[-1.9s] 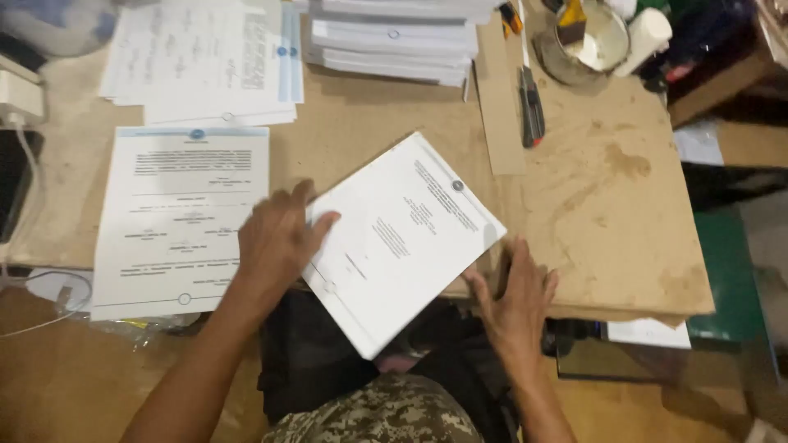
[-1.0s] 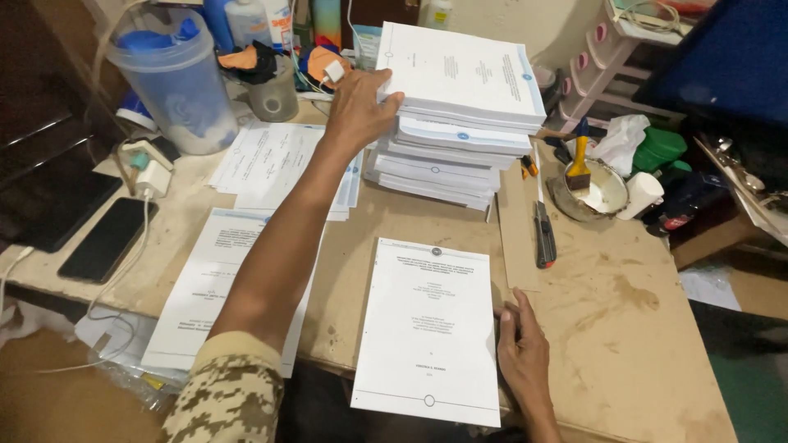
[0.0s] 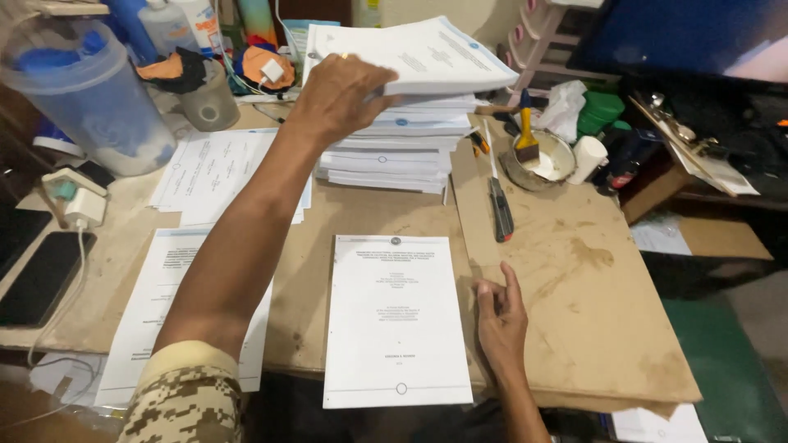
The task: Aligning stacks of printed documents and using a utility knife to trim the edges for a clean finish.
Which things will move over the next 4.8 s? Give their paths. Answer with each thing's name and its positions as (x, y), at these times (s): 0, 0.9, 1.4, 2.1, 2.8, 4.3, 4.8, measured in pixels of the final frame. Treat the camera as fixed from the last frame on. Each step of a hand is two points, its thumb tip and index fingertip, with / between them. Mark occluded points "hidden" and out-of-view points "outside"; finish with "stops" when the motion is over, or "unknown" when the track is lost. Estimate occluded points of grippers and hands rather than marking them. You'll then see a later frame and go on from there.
document stack with gray-header title page: (395, 317) (395, 317) (368, 312) (360, 305) stops
document stack with blue-header title page: (412, 58) (568, 395) (530, 371) (492, 325) (491, 330) (556, 357) (516, 353)
left hand: (400, 102)/(396, 76) outside (434, 338)/(436, 321) (427, 329)/(429, 289) (427, 366)/(431, 302) (370, 381)/(421, 360) (370, 389)/(419, 364)
right hand: (485, 288)/(503, 263) (640, 432)/(703, 410) (588, 363)/(625, 329) (544, 330)/(575, 295) (544, 344)/(589, 310) (612, 368)/(657, 360) (577, 415)/(610, 395)

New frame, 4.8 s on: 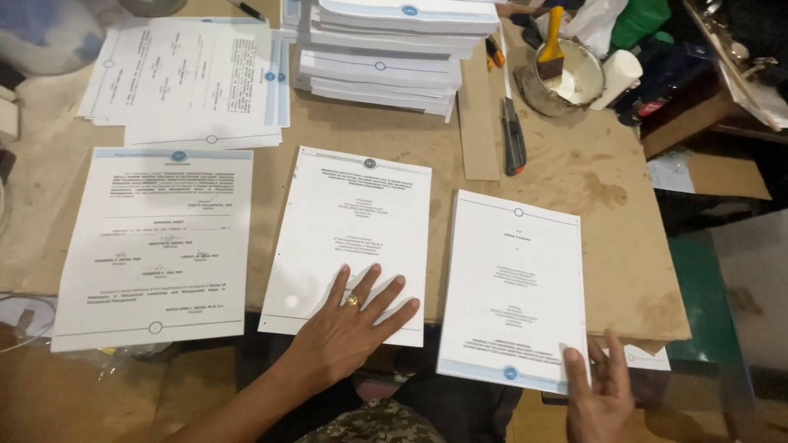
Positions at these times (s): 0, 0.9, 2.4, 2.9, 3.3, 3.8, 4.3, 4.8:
document stack with blue-header title page: (513, 289) (485, 260) (487, 255) (484, 250) (482, 250) (485, 250) stops
left hand: (361, 325)/(414, 302) (426, 281)/(423, 235) (426, 220)/(424, 176) (428, 296)/(425, 212) (425, 318)/(425, 219) (426, 319)/(428, 221) (418, 264)/(419, 217) (424, 237)/(424, 223)
right hand: (571, 351)/(605, 331) (542, 313)/(572, 295) (565, 312)/(591, 297) (555, 308)/(573, 285) (558, 311)/(574, 289) (562, 315)/(582, 301) (559, 317)/(589, 301) (555, 321)/(584, 305)

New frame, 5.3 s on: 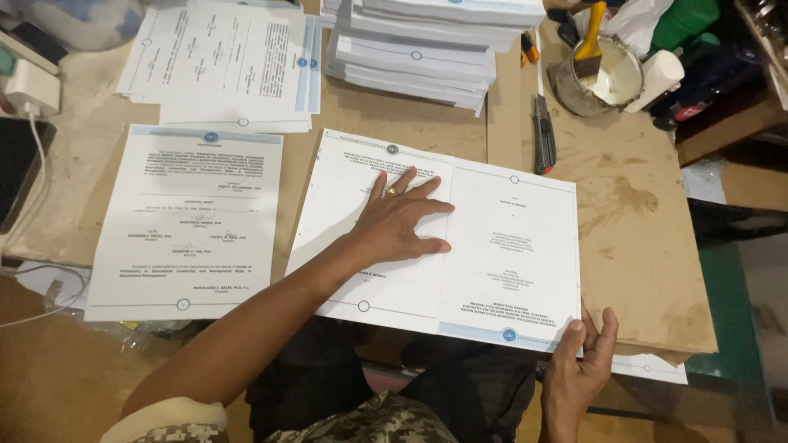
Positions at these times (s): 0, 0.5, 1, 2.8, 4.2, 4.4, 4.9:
document stack with gray-header title page: (372, 230) (372, 228) (376, 229) (351, 234) (607, 393) (681, 422) (643, 341)
document stack with blue-header title page: (512, 253) (513, 253) (513, 252) (559, 358) (367, 230) stops
left hand: (447, 246)/(451, 212) (456, 186)/(457, 161) (456, 224)/(457, 165) (538, 363)/(529, 336) (319, 198)/(315, 207) (339, 202)/(311, 178) (534, 316)/(516, 257)
right hand: (576, 323)/(610, 310) (576, 321)/(609, 308) (576, 320)/(614, 310) (670, 390)/(780, 320) (733, 432)/outside outside (755, 424)/outside

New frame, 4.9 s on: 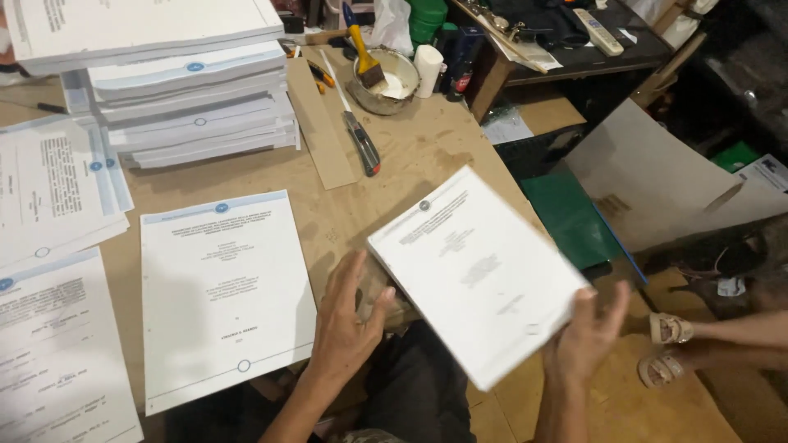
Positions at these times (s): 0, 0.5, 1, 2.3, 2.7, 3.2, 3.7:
document stack with gray-header title page: (478, 273) (486, 277) (528, 311) (556, 270) (558, 266) (555, 267) (523, 287)
left hand: (393, 296)/(363, 253) (424, 324)/(416, 292) (511, 359)/(500, 353) (295, 434)/(292, 410) (306, 428)/(303, 411) (337, 433)/(337, 413) (242, 391)/(215, 328)
right hand: (584, 293)/(621, 284) (547, 308)/(606, 307) (574, 356)/(597, 347) (578, 291)/(607, 295) (571, 285)/(598, 282) (560, 284)/(564, 285) (530, 314)/(530, 285)

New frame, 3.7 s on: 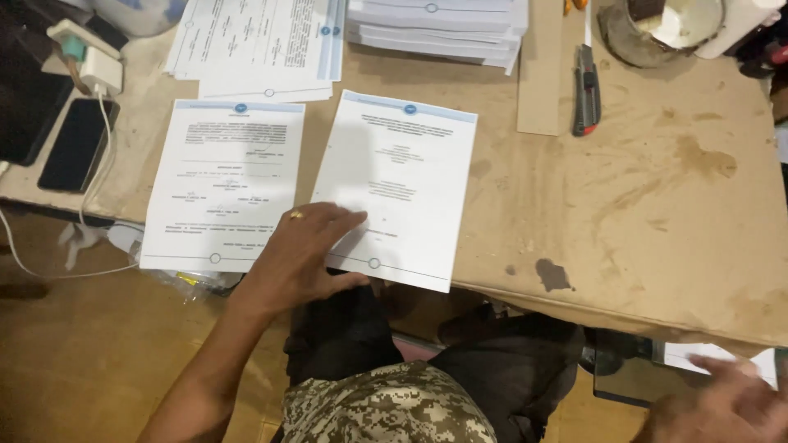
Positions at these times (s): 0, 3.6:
left hand: (364, 287)/(366, 222) (244, 265)/(240, 256)
right hand: (705, 394)/(728, 363) (602, 221)/(569, 219)

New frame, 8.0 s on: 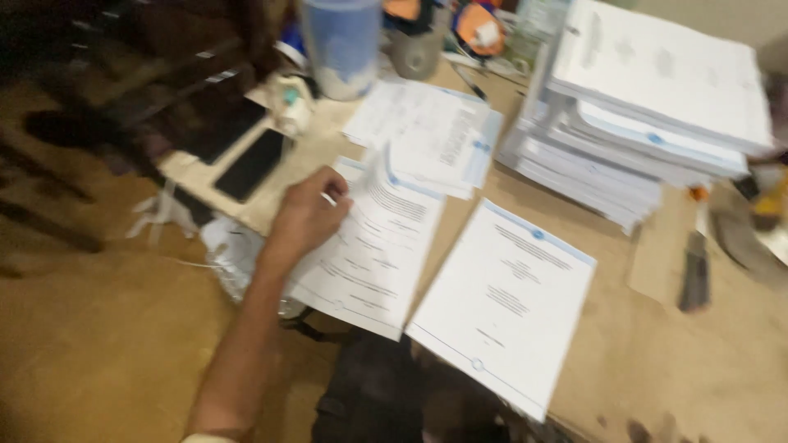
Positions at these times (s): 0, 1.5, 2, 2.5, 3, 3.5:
document stack with blue-header title page: (507, 302) (514, 298) (519, 312) (492, 300) (480, 273) (447, 272)
signed approval sheet with blank back: (367, 244) outside outside (697, 382) (545, 345) (513, 311)
left hand: (346, 202)/(343, 192) (489, 398)/(509, 356) (445, 316)/(453, 291) (342, 280)/(334, 285) (388, 215)/(381, 194) (359, 210)/(354, 194)

